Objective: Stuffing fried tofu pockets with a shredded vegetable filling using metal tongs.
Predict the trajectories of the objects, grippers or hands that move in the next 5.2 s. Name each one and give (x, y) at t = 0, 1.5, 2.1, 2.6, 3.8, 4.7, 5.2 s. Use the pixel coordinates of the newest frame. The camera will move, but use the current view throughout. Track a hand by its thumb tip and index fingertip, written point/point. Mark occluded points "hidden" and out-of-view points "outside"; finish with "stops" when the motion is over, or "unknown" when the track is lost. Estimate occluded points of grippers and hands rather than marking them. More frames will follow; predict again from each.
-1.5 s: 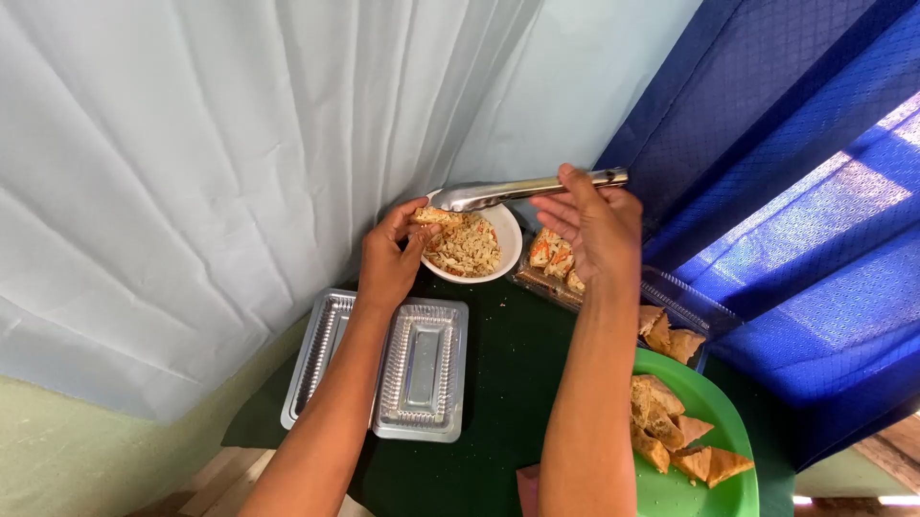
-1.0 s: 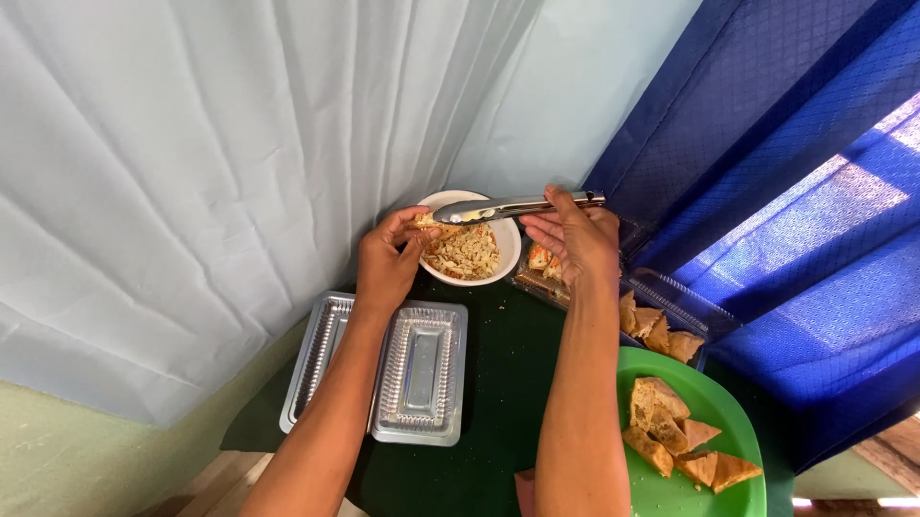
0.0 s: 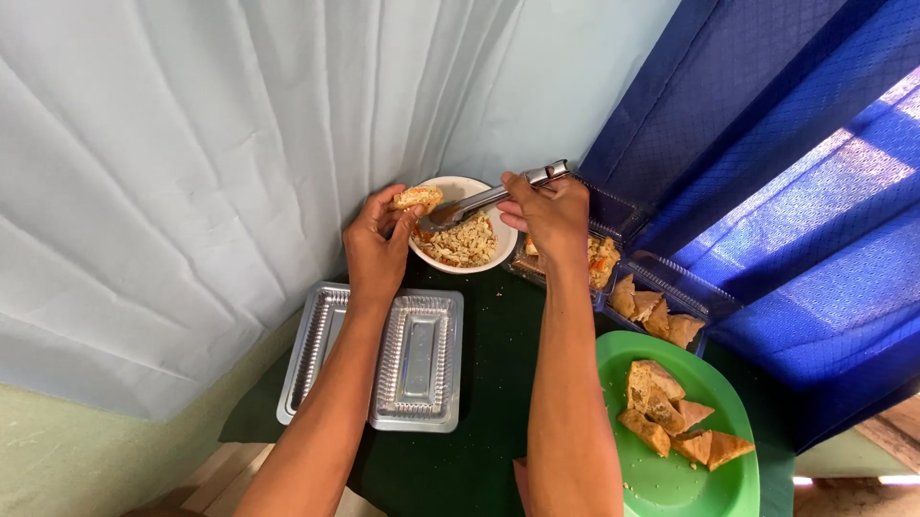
metal tongs: (496, 194) (513, 170) (513, 172) (503, 188) (491, 191) (534, 167) (522, 166)
right hand: (506, 176)/(521, 183) (539, 149)/(554, 164) (546, 152)/(554, 163) (533, 166)/(540, 184) (499, 179)/(515, 170) (551, 151)/(571, 139) (528, 154)/(552, 138)

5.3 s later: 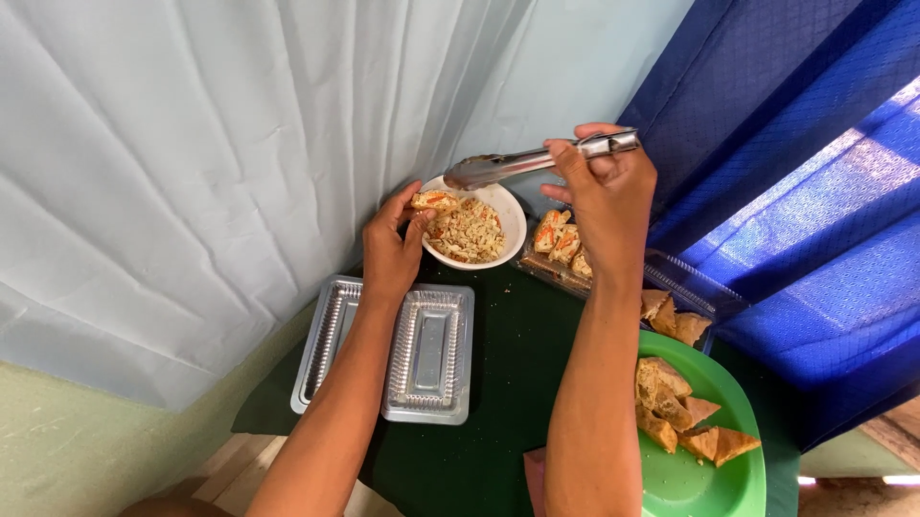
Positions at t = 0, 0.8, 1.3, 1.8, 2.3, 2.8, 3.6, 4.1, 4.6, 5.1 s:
metal tongs: (539, 158) (509, 187) (578, 172) (533, 187) (542, 185) (540, 163) (546, 150) (506, 184) (530, 187) (540, 181)
right hand: (557, 142)/(578, 133) (540, 165)/(545, 187) (611, 152)/(622, 166) (545, 166)/(569, 169) (556, 167)/(570, 165) (547, 149)/(569, 130) (566, 127)/(590, 125) (539, 163)/(554, 182) (563, 168)/(570, 186) (558, 162)/(577, 165)

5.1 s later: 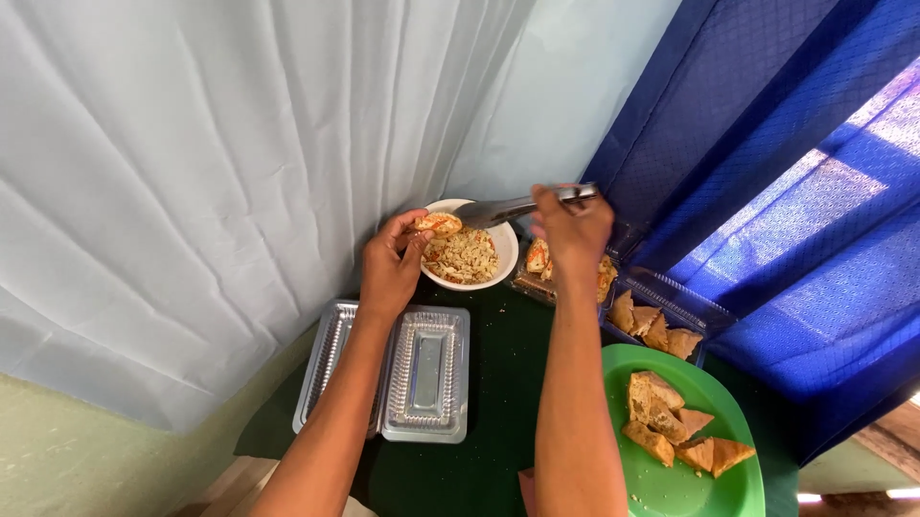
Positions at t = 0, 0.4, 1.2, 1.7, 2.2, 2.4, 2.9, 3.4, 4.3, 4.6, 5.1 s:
metal tongs: (525, 205) (513, 214) (500, 238) (501, 248) stops
stuffed tofu pocket: (437, 224) (442, 230) (422, 294) (437, 324) (427, 328) (430, 329) (434, 328) (435, 329) (455, 328) stops
left hand: (428, 234)/(427, 213) (432, 239)/(430, 217) (414, 302)/(411, 275) (426, 332)/(427, 309) (414, 332)/(419, 309) (419, 331)/(423, 312) (424, 333)/(427, 309) (407, 332)/(419, 311) (413, 309)/(418, 287) (448, 294)/(454, 294) (590, 300)/(581, 252)
right hand: (540, 188)/(558, 190) (529, 186)/(554, 182) (546, 230)/(557, 224) (472, 327)/(453, 295) (442, 343)/(442, 313) (441, 346)/(445, 320) (439, 348)/(446, 316) (447, 349)/(450, 311) (464, 347)/(478, 302) (520, 301)/(509, 306) (581, 256)/(569, 225)

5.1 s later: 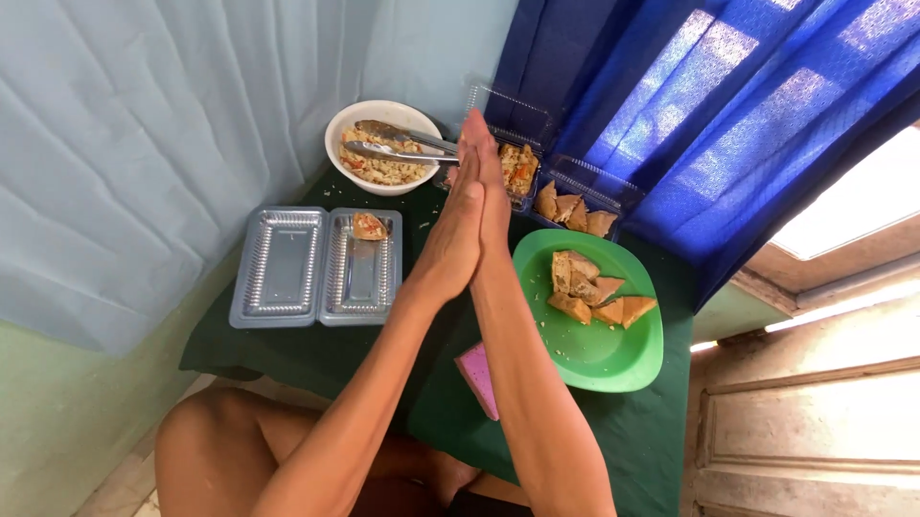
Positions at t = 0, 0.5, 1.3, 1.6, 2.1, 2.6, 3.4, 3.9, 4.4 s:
fried tofu triangle: (561, 273) (561, 273) (561, 273) (561, 273) (561, 273) (561, 273) (561, 273) (561, 273) (543, 254)
left hand: (482, 182)/(479, 142) (467, 225)/(488, 198) (477, 190)/(488, 144) (469, 196)/(481, 149) (448, 166)/(463, 119) (379, 152)/(418, 109) (417, 158)/(431, 171) (545, 232)/(520, 252) (543, 251)/(538, 223)
right hand: (483, 149)/(473, 122) (526, 113)/(499, 86) (501, 157)/(489, 127) (482, 163)/(468, 133) (461, 185)/(453, 147) (446, 164)/(457, 122) (445, 185)/(441, 203) (582, 256)/(582, 250) (554, 260)/(556, 258)

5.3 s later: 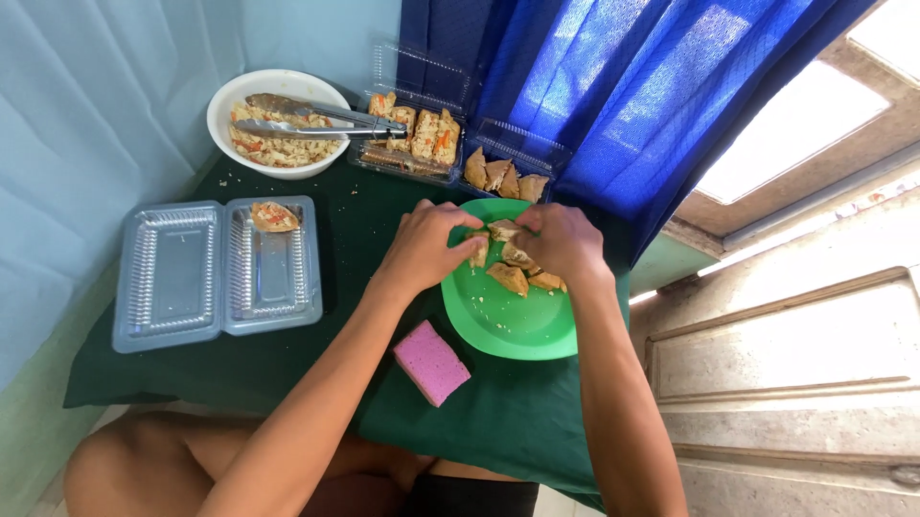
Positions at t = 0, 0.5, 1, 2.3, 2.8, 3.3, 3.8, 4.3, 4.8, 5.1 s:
fried tofu triangle: (505, 228) (460, 201) (442, 219) (505, 257) (490, 245) (480, 262) (492, 280) stops
fried tofu triangle: (545, 281) (545, 281) (545, 281) (545, 281) (545, 281) (545, 281) (545, 281) (545, 281) (523, 283) (505, 331)
fried tofu triangle: (574, 276) (574, 276) (574, 276) (574, 276) (574, 276) (574, 276) (574, 276) (574, 276) (550, 277) (540, 313)
left hand: (480, 239)/(480, 227) (463, 207)/(457, 185) (427, 216)/(439, 200) (488, 251)/(491, 230) (478, 243)/(475, 228) (472, 254)/(470, 246) (488, 271)/(486, 262) (485, 254)/(490, 253) (499, 257)/(509, 248) (502, 257)/(510, 254)
right hand: (519, 240)/(516, 226) (479, 208)/(476, 204) (450, 215)/(454, 207) (522, 246)/(504, 254) (508, 249)/(493, 226) (550, 267)/(538, 243) (553, 253)/(543, 247) (579, 269)/(567, 250) (561, 273)/(550, 262) (538, 280)/(536, 272)

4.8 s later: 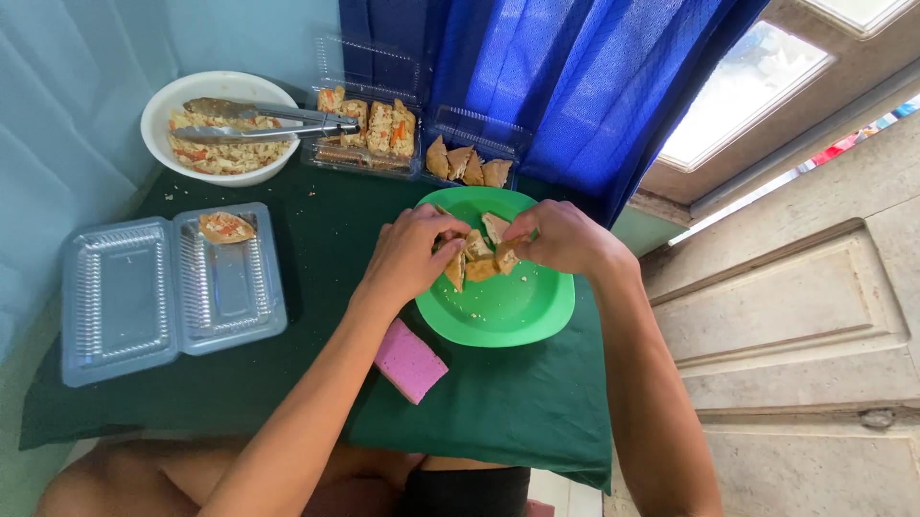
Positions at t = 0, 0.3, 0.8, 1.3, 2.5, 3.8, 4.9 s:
metal tongs: (266, 124) (266, 124) (266, 124) (266, 124) (241, 150) (246, 80) (248, 90)
fried tofu triangle: (477, 246) (482, 261) (443, 232) (307, 204) (135, 123) (150, 107) (149, 112)
fried tofu triangle: (482, 269) (468, 322) stops
fried tofu triangle: (507, 258) (502, 299) stops
left hand: (457, 245)/(466, 234) (460, 244)/(468, 240) (432, 237)/(440, 211) (292, 220)/(292, 180) (136, 123)/(116, 107) (129, 107)/(125, 101) (136, 107)/(133, 109)
right hand: (521, 254)/(510, 244) (499, 263)/(498, 256) (459, 230)/(468, 226) (293, 35)/(280, 36) (278, 166)/(273, 127) (221, 63)/(252, 47) (224, 67)/(266, 73)

